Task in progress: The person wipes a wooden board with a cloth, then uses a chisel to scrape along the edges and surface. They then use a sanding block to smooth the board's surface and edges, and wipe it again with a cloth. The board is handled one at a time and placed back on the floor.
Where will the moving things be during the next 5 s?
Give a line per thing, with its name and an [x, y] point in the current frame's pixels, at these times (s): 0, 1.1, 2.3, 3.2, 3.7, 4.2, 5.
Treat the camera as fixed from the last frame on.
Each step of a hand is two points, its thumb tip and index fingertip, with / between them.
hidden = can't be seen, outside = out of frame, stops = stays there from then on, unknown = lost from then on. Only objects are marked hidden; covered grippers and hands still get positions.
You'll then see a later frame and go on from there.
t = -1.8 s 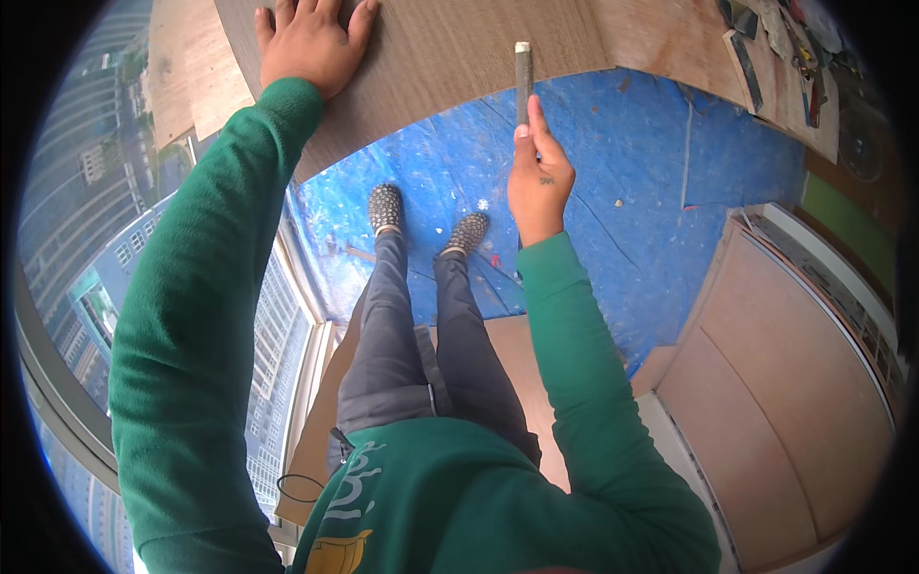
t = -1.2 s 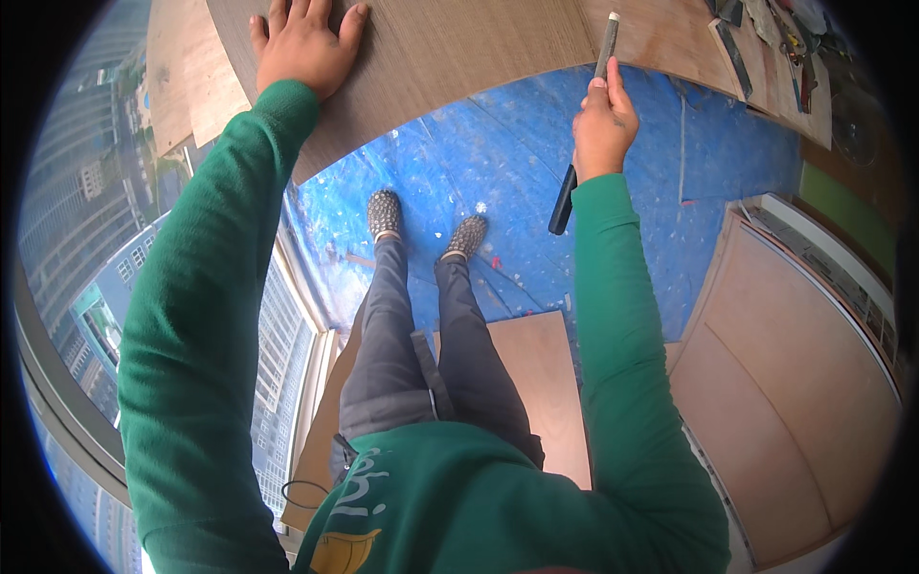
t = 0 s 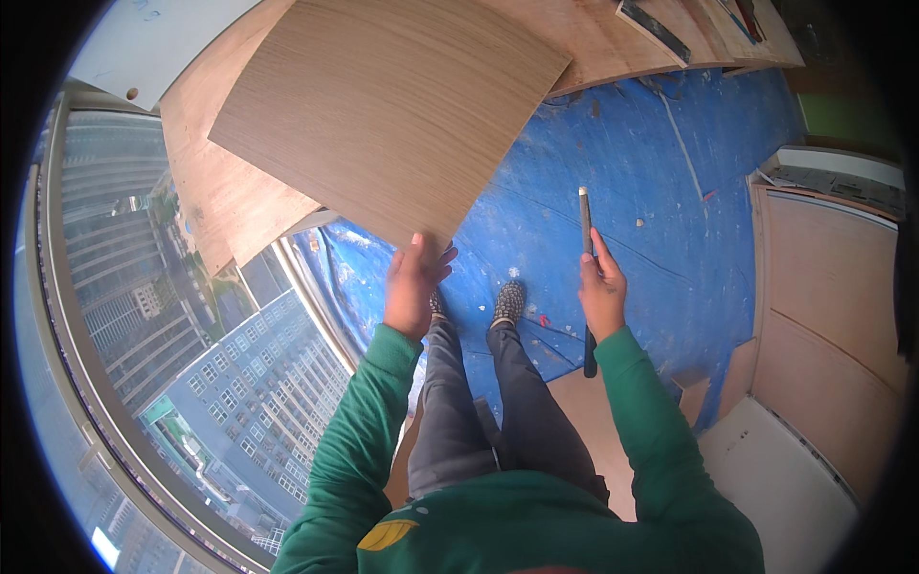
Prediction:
brown wood-grain laminated board: [395, 98] hidden hidden [400, 144] [399, 143] [405, 151] hidden
long metal file with black handle: [589, 280] [516, 256] [527, 198] [548, 143] [542, 176] [494, 268] [488, 272]
right hand: [583, 256]/[590, 230] [505, 245]/[505, 217] [522, 188]/[526, 164] [547, 142]/[547, 121] [543, 161]/[544, 138] [485, 268]/[481, 236] [481, 264]/[478, 235]

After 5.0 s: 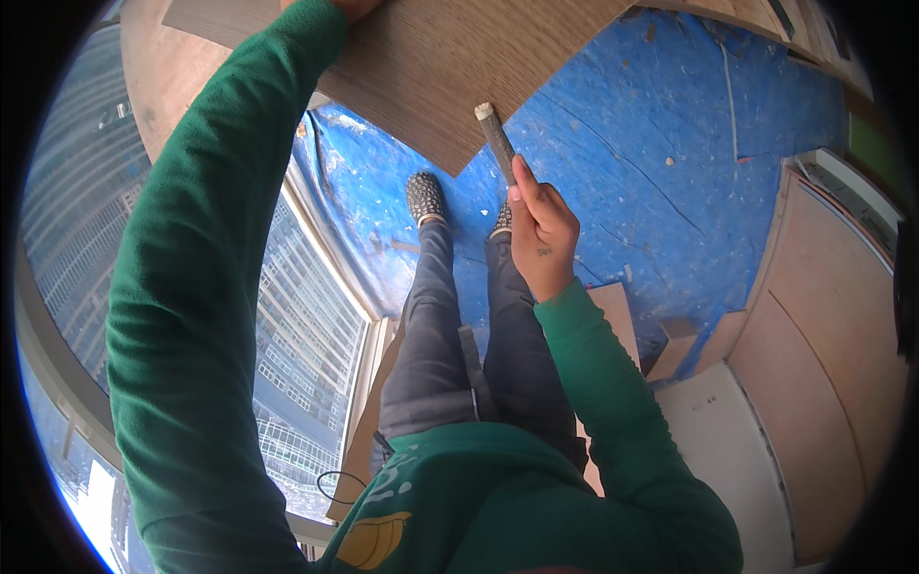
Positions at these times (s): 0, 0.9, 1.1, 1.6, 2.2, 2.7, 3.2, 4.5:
brown wood-grain laminated board: hidden hidden hidden [405, 29] [422, 58] [439, 63] [433, 67] hidden
long metal file with black handle: [521, 194] [555, 119] [514, 195] [565, 113] [517, 236] [495, 214] [502, 175] [504, 219]
right hand: [511, 181]/[516, 144] [536, 127]/[553, 90] [508, 171]/[519, 136] [561, 99]/[573, 69] [507, 223]/[507, 227] [476, 199]/[487, 209] [483, 169]/[494, 184] [495, 188]/[500, 205]

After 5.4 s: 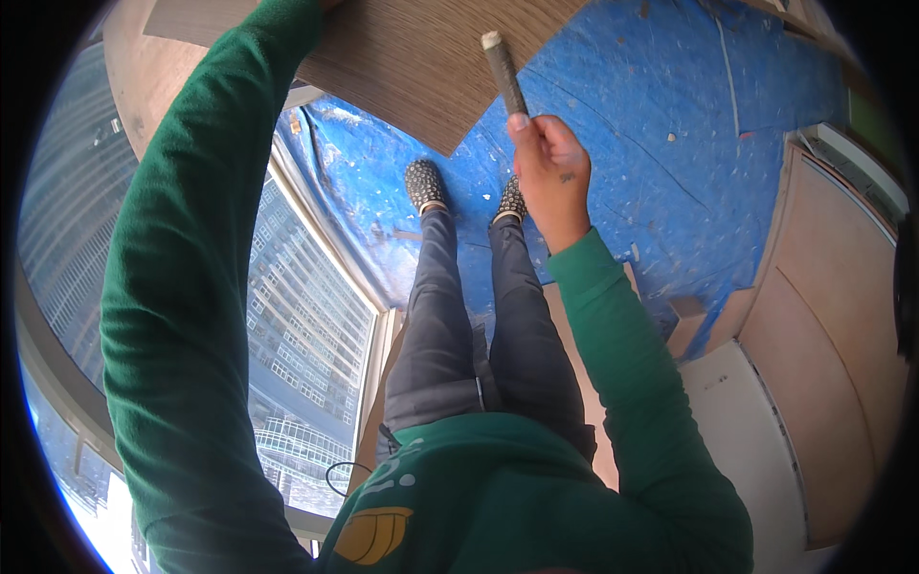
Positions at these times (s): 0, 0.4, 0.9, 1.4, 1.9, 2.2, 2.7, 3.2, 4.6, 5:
brown wood-grain laminated board: hidden [393, 32] [375, 40] [398, 53] [419, 57] [423, 56] [430, 56] [402, 22] stops
long metal file with black handle: [526, 136] [589, 181] [593, 227] [522, 228] [516, 148] [509, 168] [540, 123] [568, 245] [568, 236] [550, 235]
right hand: [518, 119]/[519, 140] [597, 142]/[584, 162] [599, 195]/[587, 213] [513, 223]/[514, 228] [496, 144]/[500, 154] [493, 159]/[497, 173] [515, 119]/[516, 134] [558, 222]/[553, 234] [568, 222]/[557, 236] [548, 227]/[541, 243]

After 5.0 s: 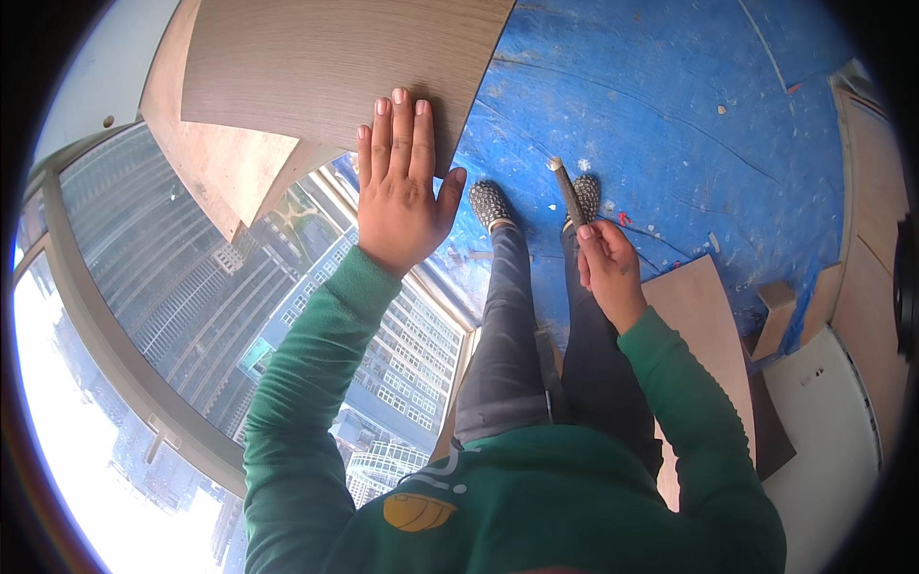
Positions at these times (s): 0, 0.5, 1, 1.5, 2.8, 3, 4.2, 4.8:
brown wood-grain laminated board: [337, 50] [337, 50] [337, 50] [337, 50] [347, 50] [339, 54] [339, 73] [338, 77]
long metal file with black handle: [586, 237] [611, 245] [623, 237] [631, 166] [584, 10] [537, 90] [492, 182] [482, 212]
left hand: [462, 175]/[433, 105] outside outside [462, 284]/[475, 259] [395, 179]/[414, 163] [392, 179]/[415, 163] [334, 187]/[404, 165] [332, 185]/[402, 164]
right hand: [581, 228]/[579, 246] [610, 235]/[604, 251] [622, 227]/[614, 242] [627, 140]/[619, 161] outside [520, 67]/[524, 88] [473, 166]/[480, 175] [460, 193]/[468, 197]

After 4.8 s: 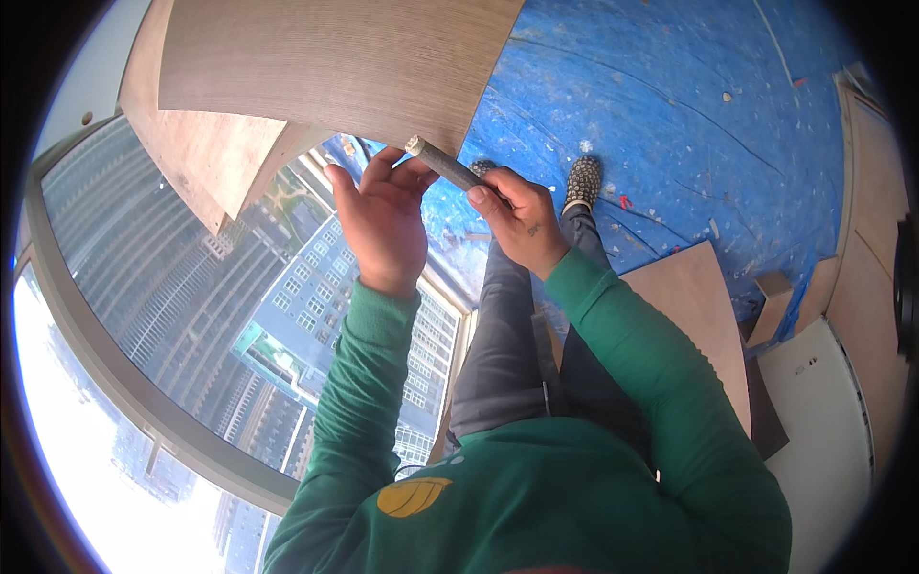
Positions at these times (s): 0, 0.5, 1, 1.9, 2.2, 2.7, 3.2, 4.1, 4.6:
brown wood-grain laminated board: [330, 50] [329, 46] [329, 3] [337, 30] [340, 21] [339, 12] [343, 3] stops
long metal file with black handle: [491, 198] [489, 155] [607, 157] [495, 80] [461, 144] [486, 118] [509, 85] [539, 20] outside
left hand: [324, 170]/[402, 145] [334, 161]/[403, 144] [516, 53]/outside outside outside outside stops
right hand: [467, 178]/[475, 181] [478, 135]/[479, 146] [612, 123]/[602, 139] [484, 64]/[478, 81] [459, 113]/[457, 126] [481, 89]/[478, 103] [499, 65]/[495, 85] [527, 12]/[515, 32] outside

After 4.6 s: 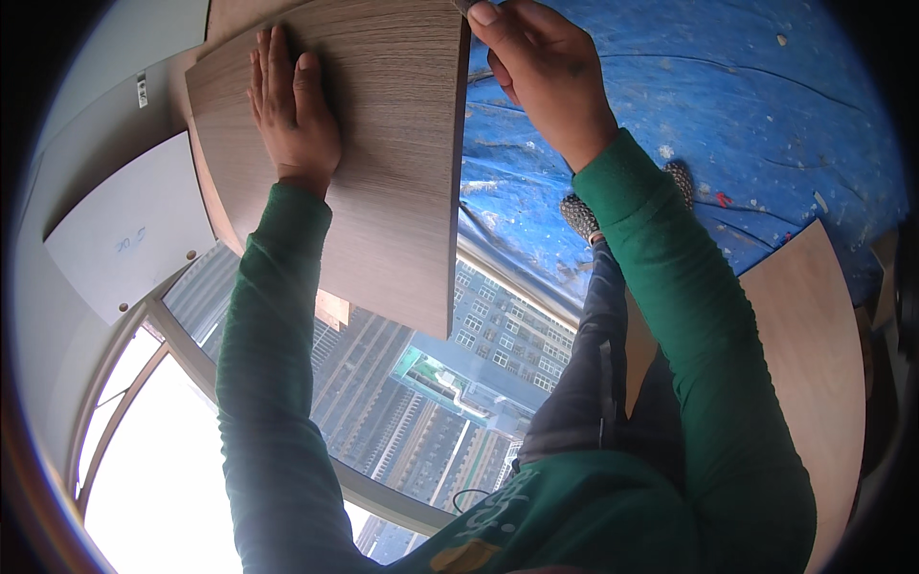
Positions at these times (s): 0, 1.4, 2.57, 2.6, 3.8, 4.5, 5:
long metal file with black handle: [495, 26] [509, 60] [686, 240] [686, 242] outside hidden hidden
left hand: [306, 61]/[281, 27] [306, 64]/[281, 30] [566, 96]/[575, 18] [581, 124]/[599, 48] [586, 319]/[582, 294] [579, 239]/[634, 197] [465, 172]/[418, 90]
right hand: [467, 43]/[469, 62] [485, 57]/[499, 83] [684, 202]/[678, 227] [682, 208]/[678, 231] outside [626, 254]/[631, 184] unknown

